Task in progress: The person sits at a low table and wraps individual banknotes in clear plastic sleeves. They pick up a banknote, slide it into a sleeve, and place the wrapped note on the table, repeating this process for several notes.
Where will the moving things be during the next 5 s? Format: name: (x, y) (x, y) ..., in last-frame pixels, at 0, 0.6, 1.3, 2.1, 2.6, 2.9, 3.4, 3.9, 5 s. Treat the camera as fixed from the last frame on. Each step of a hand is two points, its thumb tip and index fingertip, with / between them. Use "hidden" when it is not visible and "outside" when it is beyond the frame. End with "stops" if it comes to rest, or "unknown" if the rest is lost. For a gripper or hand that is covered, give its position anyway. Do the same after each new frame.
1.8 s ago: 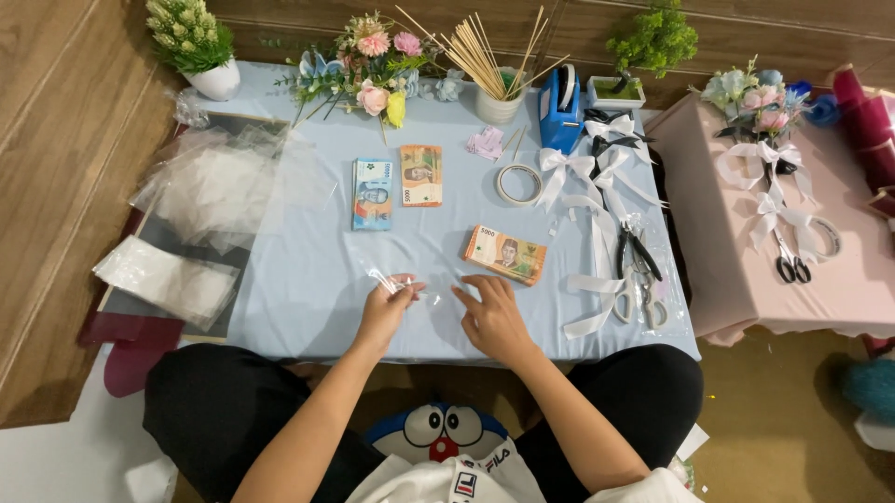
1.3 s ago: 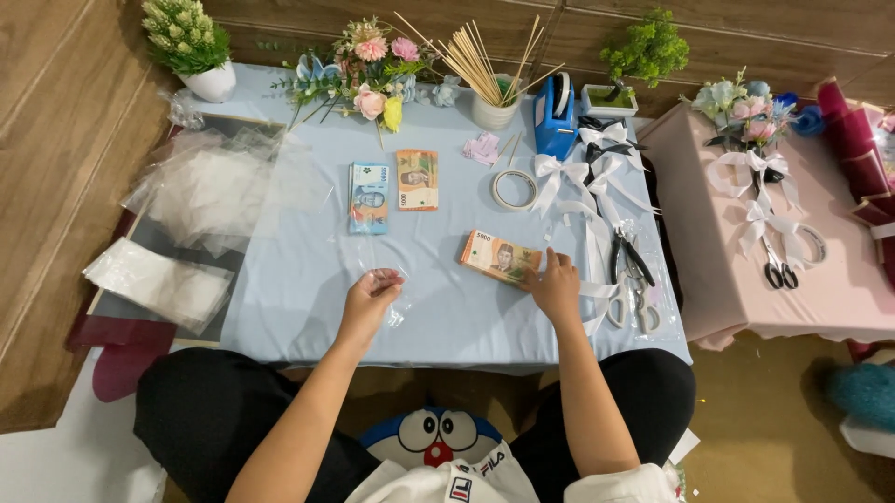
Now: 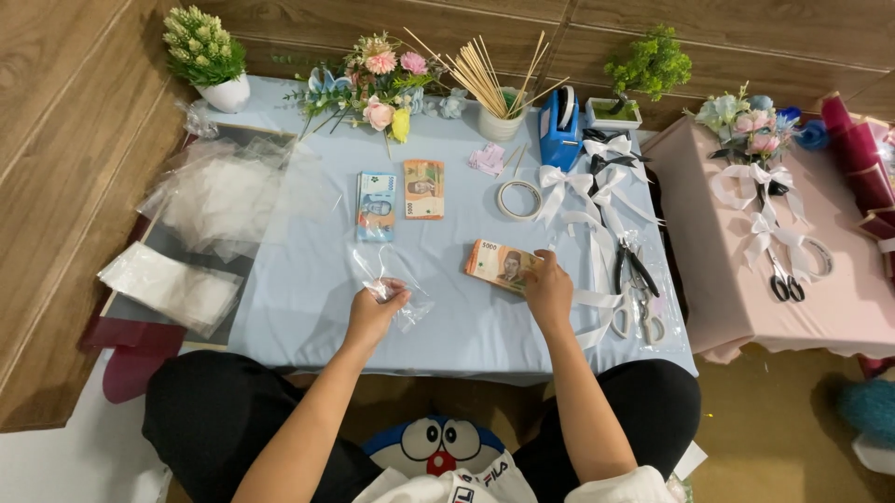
orange 5000 banknote: (505, 264) (477, 272) (443, 301) (445, 299) (433, 307) stops
left hand: (408, 296)/(402, 289) (397, 279)/(391, 272) (388, 269)/(383, 264) (395, 271)/(387, 266) (398, 273)/(390, 265) (396, 271)/(388, 264) (395, 270)/(388, 262) (403, 275)/(395, 267) (413, 278)/(405, 269)
right hand: (526, 276)/(538, 259) (500, 285)/(508, 286) (461, 314)/(463, 307) (464, 316)/(465, 307) (451, 322)/(453, 312) (453, 321)/(453, 311) stops

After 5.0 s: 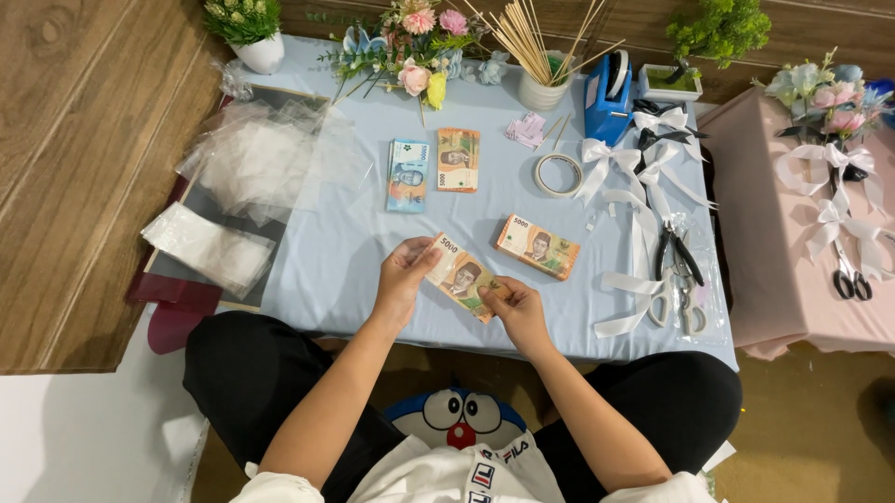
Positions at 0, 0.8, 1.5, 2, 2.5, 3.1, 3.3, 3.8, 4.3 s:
orange 5000 banknote: (463, 278) (471, 270) (472, 271) (472, 269) (475, 266) (480, 260) (481, 260) (472, 269) (475, 268)
clear plastic sleeve: (432, 253) (461, 260) (466, 264) (469, 266) (475, 266) (480, 260) (481, 260) (472, 269) (475, 268)
left hand: (443, 251)/(435, 241) (468, 279)/(451, 258) (457, 269)/(455, 268) (461, 269)/(457, 268) (476, 284)/(473, 284) (495, 307)/(491, 305) (478, 290)/(453, 270) (449, 258)/(444, 264) (456, 265)/(451, 267)
right hand: (481, 291)/(483, 282) (490, 285)/(492, 277) (489, 287)/(493, 278) (491, 286)/(494, 277) (495, 284)/(501, 276) (500, 282)/(502, 290) (502, 280)/(506, 298) (485, 285)/(498, 304) (486, 282)/(497, 306)

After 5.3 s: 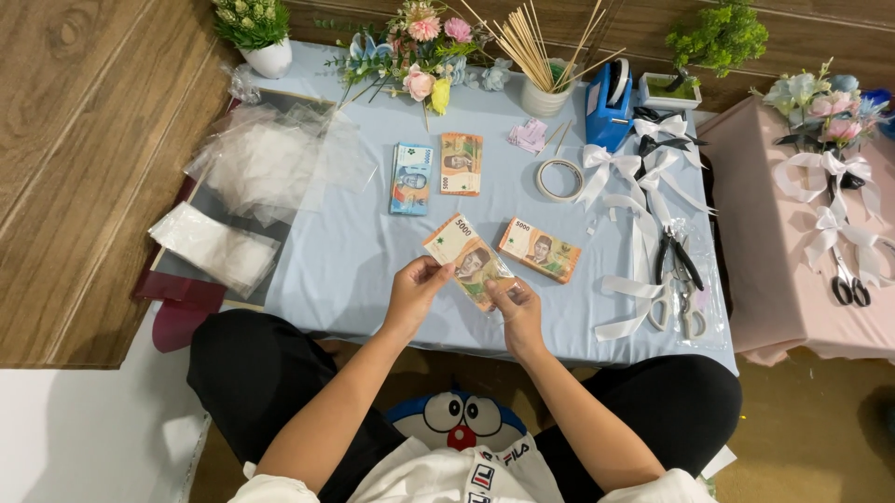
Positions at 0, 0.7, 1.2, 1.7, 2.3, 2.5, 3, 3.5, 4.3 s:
orange 5000 banknote: (468, 261) (468, 261) (464, 274) (399, 223) (454, 285) stops
clear plastic sleeve: (468, 261) (468, 261) (464, 274) (399, 223) (454, 285) stops
left hand: (460, 264)/(456, 267) (459, 267)/(453, 262) (437, 262)/(432, 256) (373, 244)/(371, 243) (449, 326)/(444, 312) (450, 347)/(446, 316) (449, 360)/(443, 318) (445, 380)/(443, 322) (435, 301)/(443, 295)
right hand: (483, 282)/(491, 292) (475, 283)/(489, 296) (483, 286)/(492, 298) (527, 268)/(521, 263) (472, 320)/(460, 313) (472, 325)/(457, 317) (474, 292)/(457, 280) (454, 319)/(441, 306) (462, 303)/(466, 280)

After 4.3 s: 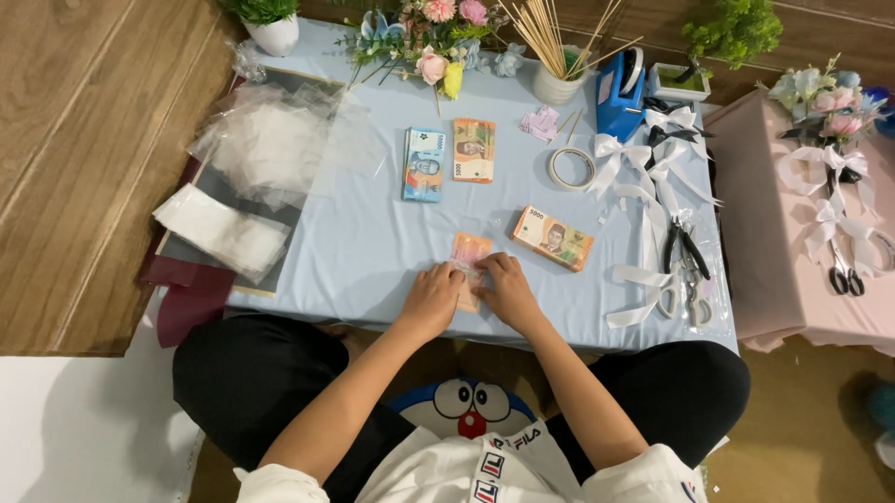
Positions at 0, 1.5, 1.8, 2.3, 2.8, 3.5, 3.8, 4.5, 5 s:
orange 5000 banknote: (468, 271) (506, 274) (519, 290) (513, 269) (516, 278) (516, 273) (509, 307) (506, 291) (486, 286)
clear plastic sleeve: (468, 271) (507, 271) (520, 288) (513, 266) (516, 274) (516, 273) (509, 307) (506, 291) (486, 286)
left hand: (451, 289)/(458, 283) (508, 258)/(483, 241) (499, 262)/(479, 238) (503, 253)/(507, 245) (506, 262)/(512, 257) (502, 268)/(498, 268) (505, 271)/(496, 274) (492, 269)/(486, 259) (481, 265)/(475, 262)
right hand: (476, 292)/(480, 268) (512, 264)/(523, 250) (525, 277)/(549, 247) (525, 264)/(534, 247) (529, 270)/(536, 260) (537, 274)/(541, 274) (531, 284)/(539, 283) (526, 267)/(528, 269) (527, 268)/(525, 270)

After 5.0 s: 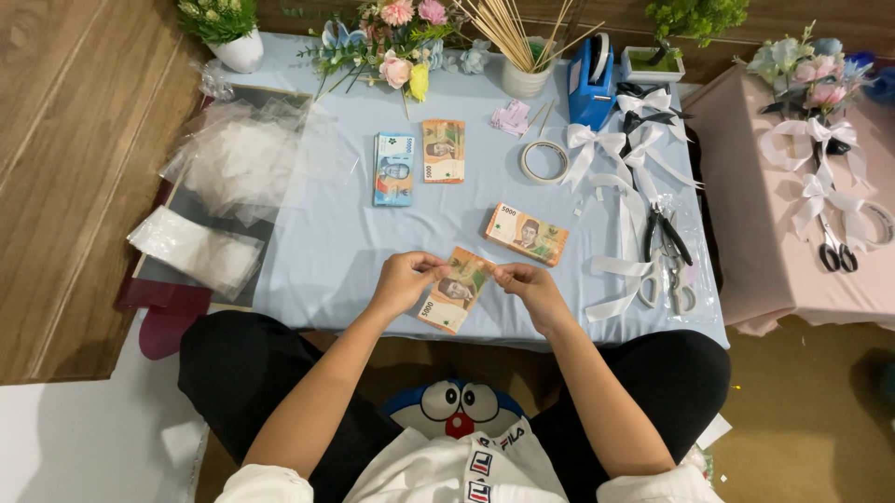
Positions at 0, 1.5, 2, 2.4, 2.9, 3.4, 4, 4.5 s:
orange 5000 banknote: (454, 289) (449, 150) (452, 158) (464, 159) (448, 172) (458, 216) (471, 273) (469, 270)
clear plastic sleeve: (454, 289) (449, 150) (452, 158) (464, 159) (448, 172) (458, 216) (471, 273) (469, 270)
stack of sleeved orange banknotes: (443, 151) (443, 151) (443, 151) (468, 163) (452, 172) (461, 216) (472, 272) (470, 269)
left hand: (448, 268)/(444, 266) (464, 152)/(419, 137) (461, 165)/(426, 137) (466, 168)/(450, 153) (448, 167)/(446, 151) (476, 272)/(485, 262) (449, 282)/(433, 254) (450, 282)/(443, 256)
right hand: (493, 269)/(493, 271) (533, 334)/(539, 293) (518, 335)/(526, 298) (514, 335)/(520, 300) (514, 315)/(520, 280) (493, 287)/(498, 252) (498, 292)/(525, 250) (495, 295)/(512, 253)

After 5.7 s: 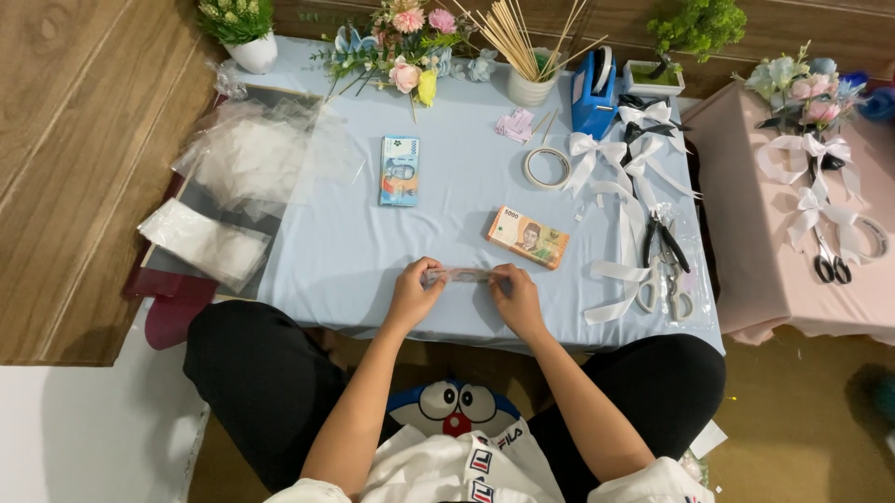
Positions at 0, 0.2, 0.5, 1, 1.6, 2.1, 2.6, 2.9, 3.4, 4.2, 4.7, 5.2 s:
orange 5000 banknote: (464, 277) (465, 274) (477, 277) (448, 178) (446, 152) stops
clear plastic sleeve: (464, 277) (465, 274) (477, 277) (448, 178) (446, 152) stops
stack of sleeved orange banknotes: (464, 275) (465, 274) (477, 277) (448, 178) (446, 152) stops
clear plastic sleeve: hidden hidden hidden hidden hidden hidden hidden hidden hidden (295, 183) (432, 239) (472, 260)
left hand: (444, 279)/(442, 272) (442, 278)/(440, 270) (446, 280)/(448, 273) (433, 197)/(434, 199) (449, 164)/(441, 175) (403, 195)/(374, 196) (272, 181)/(246, 164) (278, 187)/(258, 175) (273, 175)/(273, 176) (303, 182)/(290, 186) (404, 234)/(410, 252) (453, 254)/(466, 256)
right hand: (492, 285)/(493, 279) (495, 282)/(497, 280) (509, 285)/(506, 276) (587, 251)/(581, 245) (618, 244)/(609, 239) (603, 249)/(597, 244) (571, 255)/(572, 252) (557, 260)/(561, 255) (551, 262)/(557, 255) (541, 271)/(546, 262) (494, 277)/(483, 276) (507, 264)/(501, 255)

